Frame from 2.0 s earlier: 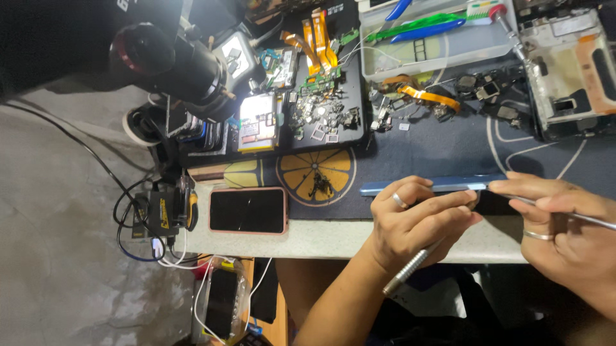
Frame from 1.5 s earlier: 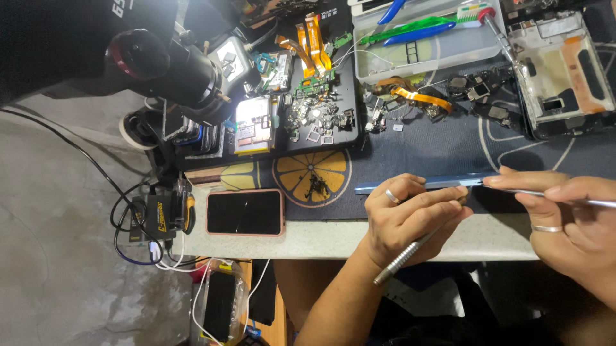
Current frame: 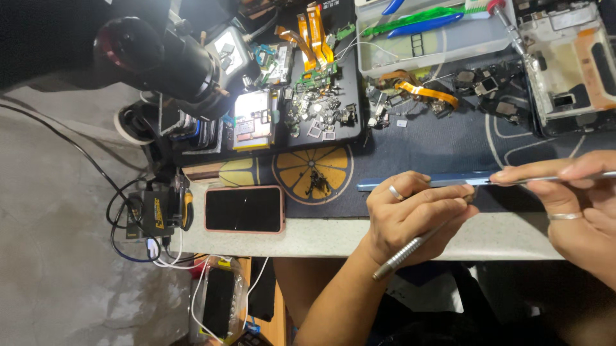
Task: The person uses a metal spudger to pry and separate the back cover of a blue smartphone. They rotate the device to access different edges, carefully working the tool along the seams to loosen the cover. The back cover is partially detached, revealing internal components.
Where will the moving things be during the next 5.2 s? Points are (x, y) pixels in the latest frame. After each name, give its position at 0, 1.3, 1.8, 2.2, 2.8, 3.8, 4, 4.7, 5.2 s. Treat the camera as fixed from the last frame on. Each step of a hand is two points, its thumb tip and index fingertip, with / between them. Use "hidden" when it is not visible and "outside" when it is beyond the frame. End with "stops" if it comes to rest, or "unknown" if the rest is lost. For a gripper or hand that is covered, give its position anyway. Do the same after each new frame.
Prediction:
craft knife with ribbed metal handle: (406, 252) (420, 275) (429, 284) (423, 278) (424, 276) (418, 272) (420, 273) (422, 277) (428, 280)
thin metal spudger: (563, 177) (552, 267) (554, 238) (567, 213) (570, 203) (566, 222) (540, 260) (553, 248) (555, 237)
left hand: (476, 209)/(461, 205) (482, 219)/(464, 220) (474, 217)/(463, 232) (476, 216)/(463, 224) (476, 212)/(461, 225) (480, 214)/(464, 215) (481, 213)/(464, 214) (478, 214)/(463, 219) (480, 211)/(456, 227)
right hand: (538, 186)/(528, 176) (503, 216)/(525, 225) (510, 208)/(531, 207) (524, 210)/(545, 192) (525, 196)/(520, 187) (521, 198)/(516, 194) (501, 215)/(518, 219) (501, 205)/(520, 208) (508, 197)/(522, 201)

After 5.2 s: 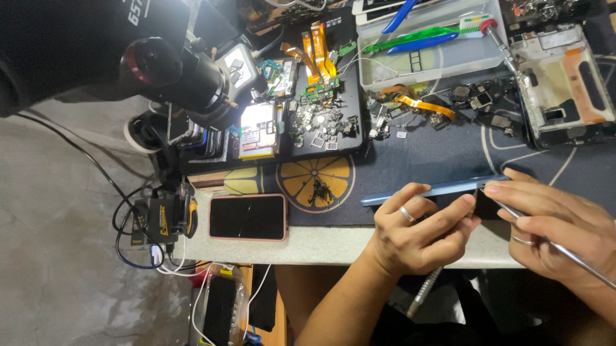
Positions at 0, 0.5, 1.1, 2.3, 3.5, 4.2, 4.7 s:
craft knife with ribbed metal handle: (428, 284) (423, 280) (419, 253) (415, 255) (414, 250) (414, 252) (419, 257)
thin metal spudger: (551, 242) (553, 247) (553, 241) (568, 193) (570, 209) (566, 227) (541, 250)
left hand: (479, 216)/(455, 232) (475, 220)/(459, 227) (473, 212)/(460, 216) (478, 203)/(462, 205) (478, 202)/(459, 204) (476, 204)/(460, 207) (481, 211)/(466, 209)
right hand: (506, 203)/(519, 206) (504, 208)/(517, 208) (505, 209)/(520, 202) (542, 187)/(554, 182) (518, 193)/(524, 189) (514, 198)/(527, 206) (504, 217)/(513, 212)

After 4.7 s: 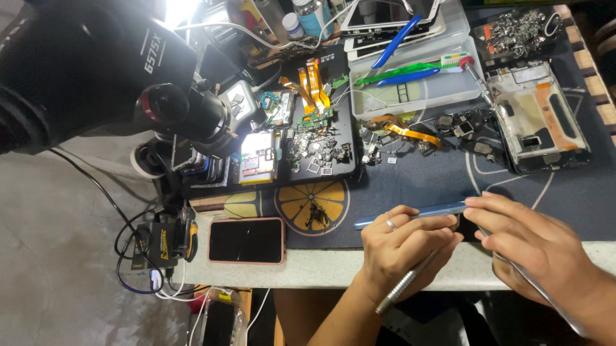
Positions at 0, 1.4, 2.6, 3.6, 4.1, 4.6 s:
blue smartphone: (424, 211) (420, 216) (431, 194) (361, 152) (362, 155) (446, 164)
craft knife with ribbed metal handle: (405, 282) (404, 301) (428, 234) (332, 173) (334, 178) (416, 204)
thin metal spudger: (522, 274) (530, 287) (572, 214) hidden hidden hidden
left hand: (461, 236)/(447, 235) (456, 245)/(445, 243) (405, 202)/(417, 184) (331, 139)/(323, 123) (335, 141)/(322, 120) (420, 168)/(407, 148)
right hand: (487, 241)/(494, 237) (491, 241)/(509, 254) (553, 214)/(555, 209) (455, 192)/(443, 169) (431, 101)/(428, 81) (435, 218)/(492, 133)

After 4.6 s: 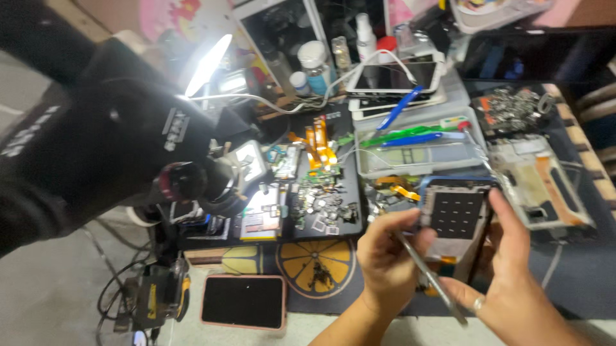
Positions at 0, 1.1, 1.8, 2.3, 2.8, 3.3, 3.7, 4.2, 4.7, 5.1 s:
blue smartphone: (454, 231) (497, 264) (470, 262) (470, 264) (473, 266) (470, 261) (467, 257) (465, 258) (462, 263) (463, 280)
craft knife with ribbed metal handle: (427, 273) (389, 259) (367, 246) (371, 248) (371, 243) (381, 243) (383, 245) (379, 244) (375, 247) (370, 259)
left hand: (430, 235)/(415, 214) (414, 219)/(409, 209) (411, 222)/(401, 204) (412, 223)/(399, 206) (410, 223)/(399, 205) (420, 234)/(398, 203) (423, 237)/(399, 204) (420, 232)/(397, 205) (415, 224)/(398, 205) (412, 228)/(395, 213)
right hand: (444, 284)/(497, 201) (509, 219)/(434, 242) (492, 225)/(468, 226) (486, 226)/(464, 226) (487, 230)/(468, 229) (486, 226)/(466, 225) (486, 222)/(467, 224) (482, 220)/(461, 220) (482, 228)/(460, 232) (486, 259)/(467, 243)

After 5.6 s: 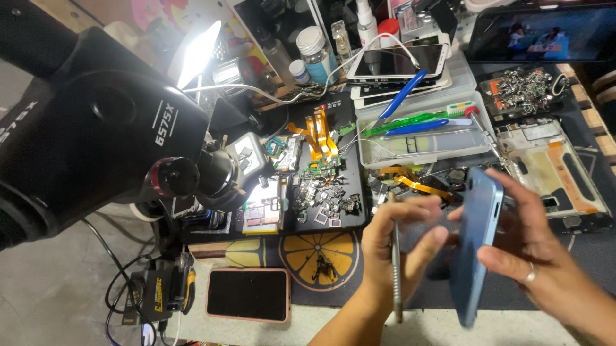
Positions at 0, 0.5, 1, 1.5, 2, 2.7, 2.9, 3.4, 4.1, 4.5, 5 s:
blue smartphone: (477, 245) (472, 238) (467, 242) (466, 244) (463, 256) (465, 264) stops
craft knife with ribbed metal handle: (397, 264) (407, 265) (406, 268) (401, 260) (395, 258) (390, 255) (390, 255) (389, 256) (386, 253) (377, 249) (384, 250)
left hand: (442, 231)/(423, 214) (459, 247)/(446, 227) (456, 242)/(445, 226) (453, 240)/(443, 223) (442, 226)/(435, 221) (436, 229)/(435, 222) (437, 230)/(435, 224) (434, 231)/(431, 229) (438, 233)/(430, 226) (430, 228)/(425, 234) (435, 240)/(432, 226)
right hand: (481, 253)/(493, 177) (474, 247)/(491, 167) (465, 242)/(482, 168) (465, 240)/(479, 172) (445, 261)/(461, 184) (446, 263)/(460, 188) (445, 265)/(462, 189) (440, 265)/(459, 190) (438, 262)/(462, 190) (438, 271)/(456, 195) (438, 265)/(462, 188)

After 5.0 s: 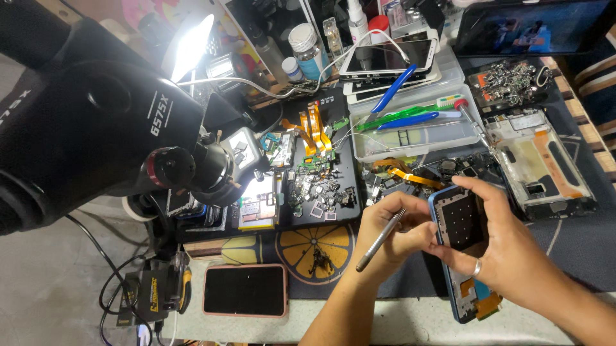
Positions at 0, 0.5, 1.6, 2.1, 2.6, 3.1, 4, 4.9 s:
blue smartphone: (462, 252) (459, 252) (459, 220) (457, 223) (456, 224) (458, 225) (467, 214) (471, 213)
craft knife with ribbed metal handle: (381, 239) (377, 249) (403, 235) (406, 237) (404, 239) (406, 240) (425, 258) (427, 268)
left hand: (431, 228)/(428, 215) (428, 226)/(427, 216) (452, 199)/(447, 180) (454, 202)/(449, 184) (451, 201)/(445, 185) (452, 206)/(450, 187) (466, 223)/(453, 211) (470, 229)/(458, 213)
right hand: (434, 252)/(456, 178) (434, 254)/(461, 180) (468, 196)/(463, 152) (470, 190)/(464, 155) (471, 194)/(463, 160) (470, 193)/(464, 157) (468, 219)/(469, 176) (469, 222)/(480, 177)

